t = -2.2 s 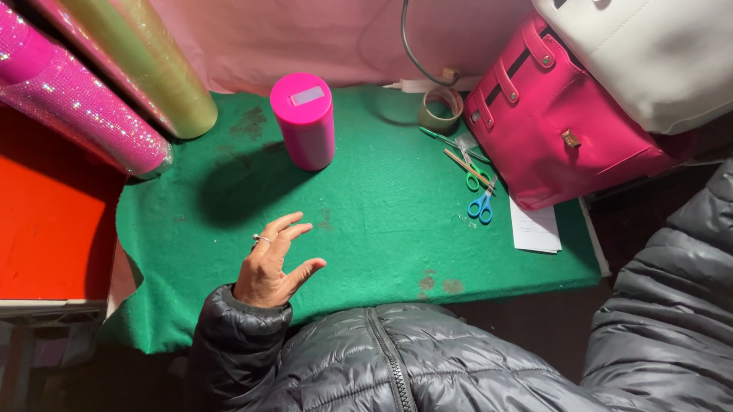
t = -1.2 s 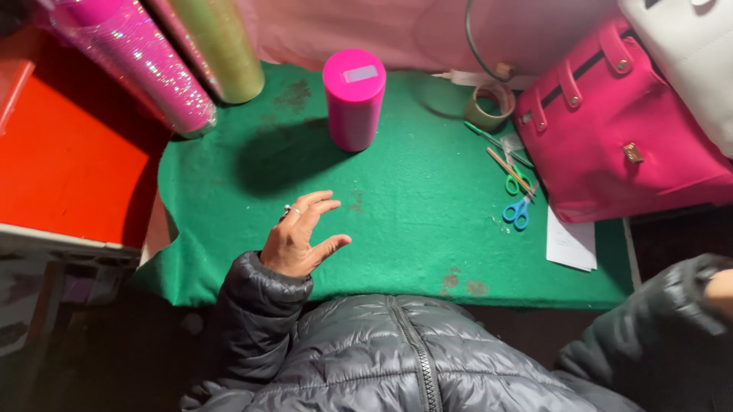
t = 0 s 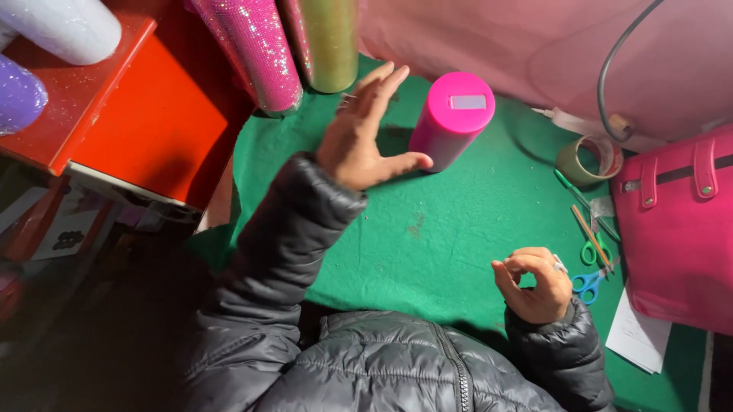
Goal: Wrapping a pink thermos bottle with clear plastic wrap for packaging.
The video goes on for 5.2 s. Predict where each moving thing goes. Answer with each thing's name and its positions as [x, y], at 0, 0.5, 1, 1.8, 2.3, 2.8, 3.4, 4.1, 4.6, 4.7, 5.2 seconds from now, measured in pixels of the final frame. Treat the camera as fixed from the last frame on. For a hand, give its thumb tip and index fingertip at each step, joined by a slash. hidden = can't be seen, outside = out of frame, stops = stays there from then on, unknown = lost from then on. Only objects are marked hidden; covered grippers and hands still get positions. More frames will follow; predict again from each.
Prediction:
pink thermos bottle: [451, 121] [441, 119] [411, 184] [223, 140] [227, 129] stops
roll of clear plastic wrap: [324, 40] [324, 40] [324, 40] [324, 40] [324, 40] [342, 22] [436, 55] [446, 91] [442, 99] [444, 104] [451, 100]
left hand: [427, 162]/[406, 71] [457, 152]/[411, 72] [422, 221]/[393, 138] [254, 153]/[160, 124] unknown
right hand: [496, 263]/[511, 263] [481, 253]/[503, 231] [461, 253]/[509, 198] [479, 253]/[524, 205] [483, 250]/[534, 203] [491, 245]/[544, 202] [502, 172]/[590, 117] [500, 180]/[531, 151] [503, 184]/[522, 165] [508, 182]/[523, 166] [523, 177]/[536, 160]

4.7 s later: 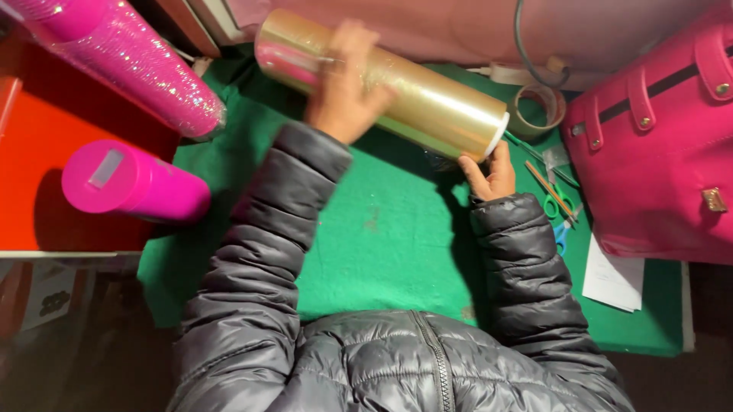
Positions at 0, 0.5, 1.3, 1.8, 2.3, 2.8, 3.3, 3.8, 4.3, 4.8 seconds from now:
roll of clear plastic wrap: [384, 88] [386, 83] [376, 82] [368, 81] stops
left hand: [390, 93]/[369, 40] [272, 40]/[267, 33] [291, 93]/[253, 66] [325, 114]/[278, 77] [370, 139]/[372, 114] [359, 128]/[370, 117] [347, 127]/[354, 117] [327, 119]/[333, 116] [302, 117]/[306, 115] [289, 113]/[287, 115]
right hand: [462, 161]/[475, 141] [477, 153]/[487, 133] [442, 143]/[476, 114] [455, 138]/[459, 135] [460, 147]/[460, 148] [459, 149]/[461, 151] [460, 149]/[463, 151] [463, 148]/[465, 149] [467, 147]/[462, 145] [468, 147]/[459, 143]

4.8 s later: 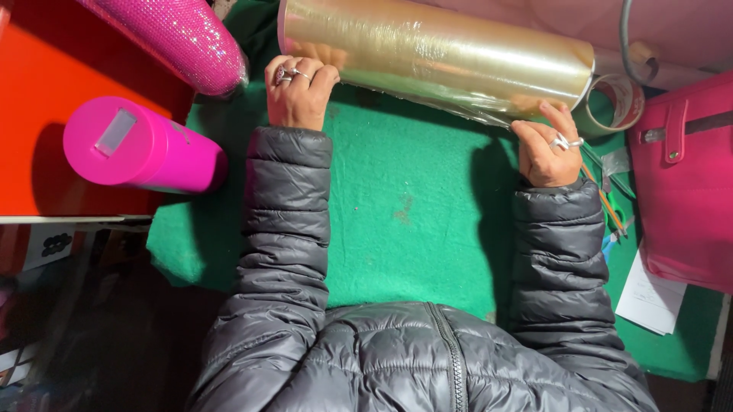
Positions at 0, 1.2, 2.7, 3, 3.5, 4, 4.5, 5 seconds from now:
roll of clear plastic wrap: [435, 54] [425, 22] [427, 10] [425, 12] [429, 18] [428, 28] [428, 41] [430, 32]
left hand: [334, 77]/[331, 78] [331, 71]/[325, 66] [329, 27]/[321, 23] [317, 65]/[319, 60] [313, 104]/[320, 93] [305, 128]/[308, 128] [302, 126]/[306, 126] [297, 123]/[304, 121]
right hand: [524, 131]/[515, 126] [528, 91]/[534, 87] [543, 75]/[545, 72] [534, 104]/[536, 100] [528, 140]/[527, 137] [526, 173]/[519, 169] [545, 174]/[538, 168] [553, 171]/[547, 165]

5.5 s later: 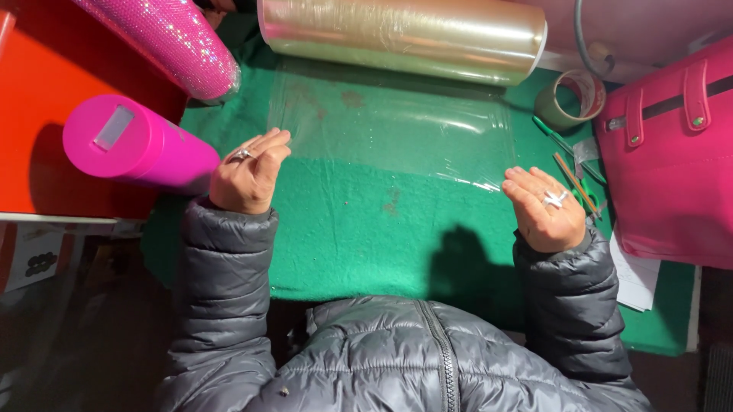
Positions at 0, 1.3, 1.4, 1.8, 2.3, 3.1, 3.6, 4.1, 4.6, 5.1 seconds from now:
roll of clear plastic wrap: [401, 34] [407, 78] [407, 79] [402, 92] [402, 92] [409, 33] [414, 29] [413, 27] [416, 50] [416, 50]
left hand: [278, 155]/[281, 151] [301, 232]/[303, 225] [307, 231]/[303, 227] [334, 216]/[307, 212] [397, 227]/[365, 167] [399, 228]/[367, 169] [399, 229]/[368, 169] [399, 230]/[367, 171] [400, 231]/[365, 171] [359, 222]/[308, 178]
right hand: [519, 188]/[508, 182] [490, 257]/[478, 242] [489, 257]/[478, 244] [480, 259]/[494, 254] [428, 205]/[411, 151] [435, 64]/[442, 4] [444, 48]/[448, 17] [440, 68]/[451, 8] [403, 222]/[406, 163] [429, 235]/[444, 183]

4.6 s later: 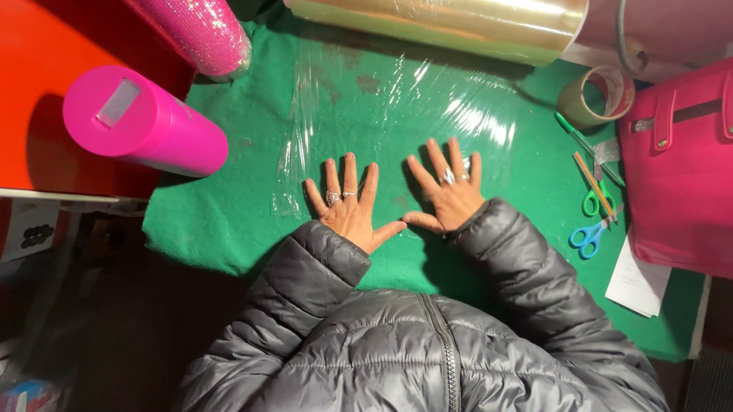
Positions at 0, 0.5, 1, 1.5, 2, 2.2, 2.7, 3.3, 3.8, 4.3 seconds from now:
pink thermos bottle: [145, 122] [145, 122] [145, 122] [166, 114] [243, 139] [332, 159] [411, 170] [408, 156] [408, 157] [413, 143]
left hand: [402, 227]/[371, 164] [361, 216]/[311, 168] [282, 206]/[207, 169] [188, 135]/[74, 80] [243, 176]/[161, 104] [289, 178]/[259, 117] [349, 159]/[360, 144] [367, 180]/[352, 144] [367, 178]/[352, 142] [373, 164]/[356, 127]
right hand: [406, 218]/[413, 158] [432, 232]/[451, 180] [433, 237]/[460, 181] [427, 249]/[461, 179] [434, 247]/[470, 178] [437, 250]/[474, 175] [435, 207]/[457, 165] [452, 176]/[466, 125] [449, 173]/[467, 127] [437, 183]/[472, 111]

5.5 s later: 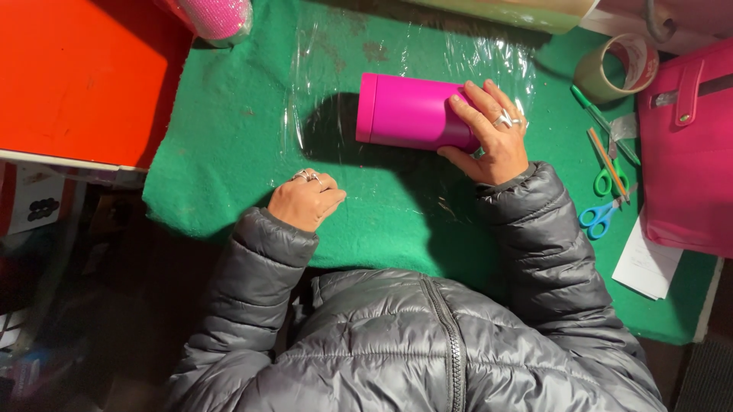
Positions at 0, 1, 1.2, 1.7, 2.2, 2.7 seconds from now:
left hand: [338, 203]/[339, 198] [358, 139]/[359, 137] [364, 117]/[361, 114] [369, 162]/[340, 128] [356, 145]/[346, 145] [344, 115]/[341, 111]

